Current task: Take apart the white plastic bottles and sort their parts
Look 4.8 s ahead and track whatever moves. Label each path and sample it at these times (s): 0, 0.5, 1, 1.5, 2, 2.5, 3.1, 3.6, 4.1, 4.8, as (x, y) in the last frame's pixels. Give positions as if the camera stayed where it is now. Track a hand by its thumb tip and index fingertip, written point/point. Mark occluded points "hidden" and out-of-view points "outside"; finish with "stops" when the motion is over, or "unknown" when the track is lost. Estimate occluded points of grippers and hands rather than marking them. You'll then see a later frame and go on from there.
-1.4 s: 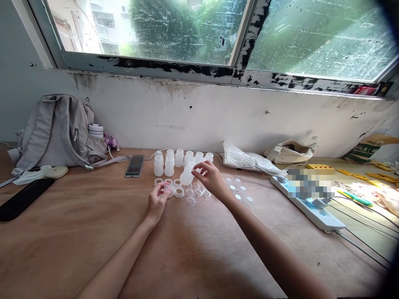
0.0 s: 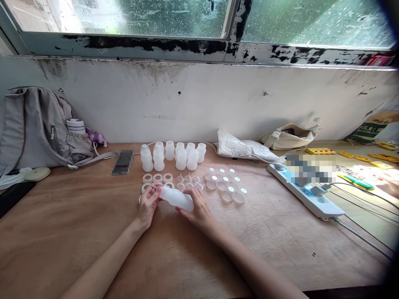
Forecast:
white plastic bottle: (180, 200) (181, 199) (180, 201) (180, 206) (179, 206) (182, 203) (181, 206) (183, 202) (178, 204) (171, 217)
screw ring with clear nipple: (164, 193) (166, 193) (165, 193) (165, 194) (164, 193) (167, 189) (166, 192) (169, 186) (166, 193) (159, 201)
left hand: (160, 188)/(161, 186) (162, 190)/(163, 186) (160, 192)/(162, 183) (160, 192)/(164, 184) (161, 192)/(162, 179) (163, 190)/(163, 182) (164, 192)/(165, 182) (164, 191)/(164, 186) (164, 191)/(170, 187) (163, 193)/(164, 192)
right hand: (180, 208)/(182, 194) (180, 206)/(182, 194) (178, 208)/(181, 199) (178, 205)/(180, 206) (177, 205)/(178, 206) (181, 199)/(181, 203) (180, 203)/(179, 205) (183, 198)/(181, 203) (174, 212)/(178, 203) (169, 217)/(166, 220)

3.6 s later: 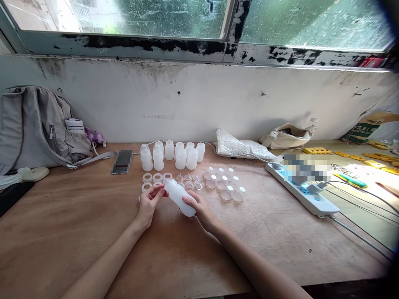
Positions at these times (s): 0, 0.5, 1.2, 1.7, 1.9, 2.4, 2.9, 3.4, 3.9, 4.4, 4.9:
white plastic bottle: (183, 201) (178, 203) (171, 216) (172, 215) (173, 217) (177, 200) (171, 200) (167, 199) (167, 201) (171, 208) (170, 209)
screw ring with clear nipple: (170, 185) (166, 192) (159, 200) (159, 202) (160, 202) (172, 181) (171, 180) (169, 180) (173, 182) (185, 198) (187, 201)
clear plastic cap: (226, 194) (226, 194) (226, 194) (226, 194) (226, 194) (226, 194) (226, 194) (226, 194) (217, 199) (206, 189) (196, 200)
left hand: (164, 190)/(165, 185) (164, 190)/(171, 186) (163, 192)/(164, 191) (167, 196)/(168, 196) (166, 197)/(167, 197) (175, 197)/(177, 189) (169, 192)/(173, 189) (163, 191)/(170, 190) (169, 195)/(171, 190) (175, 206)/(175, 195) (174, 206)/(176, 198)
right hand: (183, 197)/(181, 201) (174, 211)/(178, 202) (170, 215)/(166, 218) (167, 222)/(168, 216) (169, 219)/(169, 218) (180, 196)/(175, 203) (186, 194)/(182, 199) (230, 186)/(228, 185) (214, 195)/(218, 190) (212, 193)/(208, 180) (203, 204)/(199, 193)

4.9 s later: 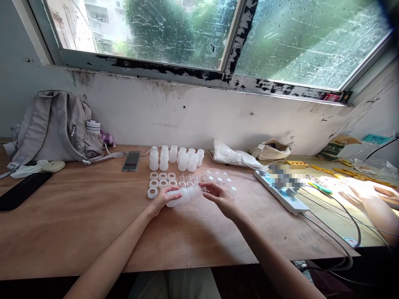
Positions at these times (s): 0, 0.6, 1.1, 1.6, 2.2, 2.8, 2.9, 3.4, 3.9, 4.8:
white plastic bottle: (177, 198) (175, 199) (172, 204) (171, 207) (171, 208) (176, 209) (175, 208) (175, 202) (181, 166) (174, 162)
screw ring with clear nipple: (191, 192) (189, 193) (188, 198) (188, 202) (187, 203) (191, 204) (191, 203) (190, 195) (184, 154) (174, 152)
clear plastic cap: (199, 190) (195, 191) (195, 194) (195, 198) (193, 200) (196, 202) (196, 201) (195, 192) (184, 149) (175, 149)
left hand: (181, 194)/(182, 190) (179, 194)/(180, 192) (181, 194)/(179, 194) (180, 196)/(179, 196) (179, 198)/(178, 198) (185, 201)/(182, 199) (184, 201)/(181, 198) (184, 198)/(181, 191) (168, 188)/(167, 176) (158, 191)/(153, 182)

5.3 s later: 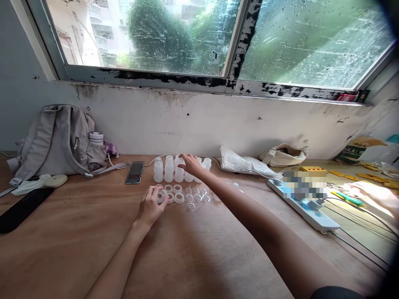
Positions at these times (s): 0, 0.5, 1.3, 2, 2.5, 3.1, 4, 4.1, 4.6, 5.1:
white screw ring: (160, 196) (174, 201) (192, 206) (191, 209) (194, 208) (194, 217) (194, 214) stops
clear silicone nipple: (191, 206) (191, 206) (201, 205) (195, 210) (194, 209) (193, 217) (193, 213) stops
left hand: (166, 196)/(164, 189) (177, 206)/(177, 196) (197, 213)/(191, 201) (196, 214)/(191, 203) (194, 211)/(192, 204) (193, 213)/(191, 212) (195, 210)/(193, 209) stops
right hand: (179, 166)/(179, 158) (196, 186)/(191, 186) (203, 207)/(198, 200) (202, 206)/(200, 199) (197, 207)/(194, 205) (195, 213)/(193, 212) stops

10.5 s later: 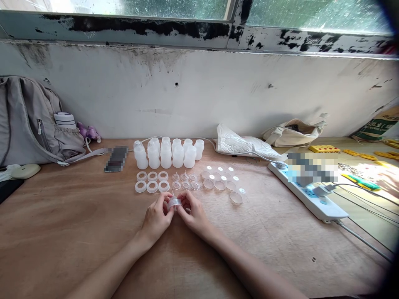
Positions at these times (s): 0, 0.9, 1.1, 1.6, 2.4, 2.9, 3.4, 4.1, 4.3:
white screw ring: (175, 203) (173, 202) (173, 203) (186, 188) (199, 181) (196, 183) (196, 184) (184, 191) (183, 192)
clear silicone nipple: (175, 207) (178, 202) (178, 201) (191, 187) (205, 182) (201, 184) (201, 185) (189, 189) (188, 190)
white plastic bottle: (178, 157) (178, 157) (178, 157) (178, 157) (181, 158) (177, 195) (177, 194) (169, 199) (167, 200)
left hand: (172, 206)/(173, 198) (168, 201)/(172, 196) (169, 199)/(172, 196) (176, 175)/(179, 167) (179, 154)/(178, 153) (173, 194)/(176, 195) (184, 198)/(176, 186) (171, 204)/(170, 189) (170, 205)/(170, 189)
right hand: (178, 205)/(178, 202) (180, 197)/(181, 200) (181, 196)/(182, 199) (196, 185)/(196, 188) (209, 178)/(208, 181) (206, 180)/(205, 183) (206, 180)/(205, 183) (194, 187)/(192, 187) (193, 188)/(191, 189)

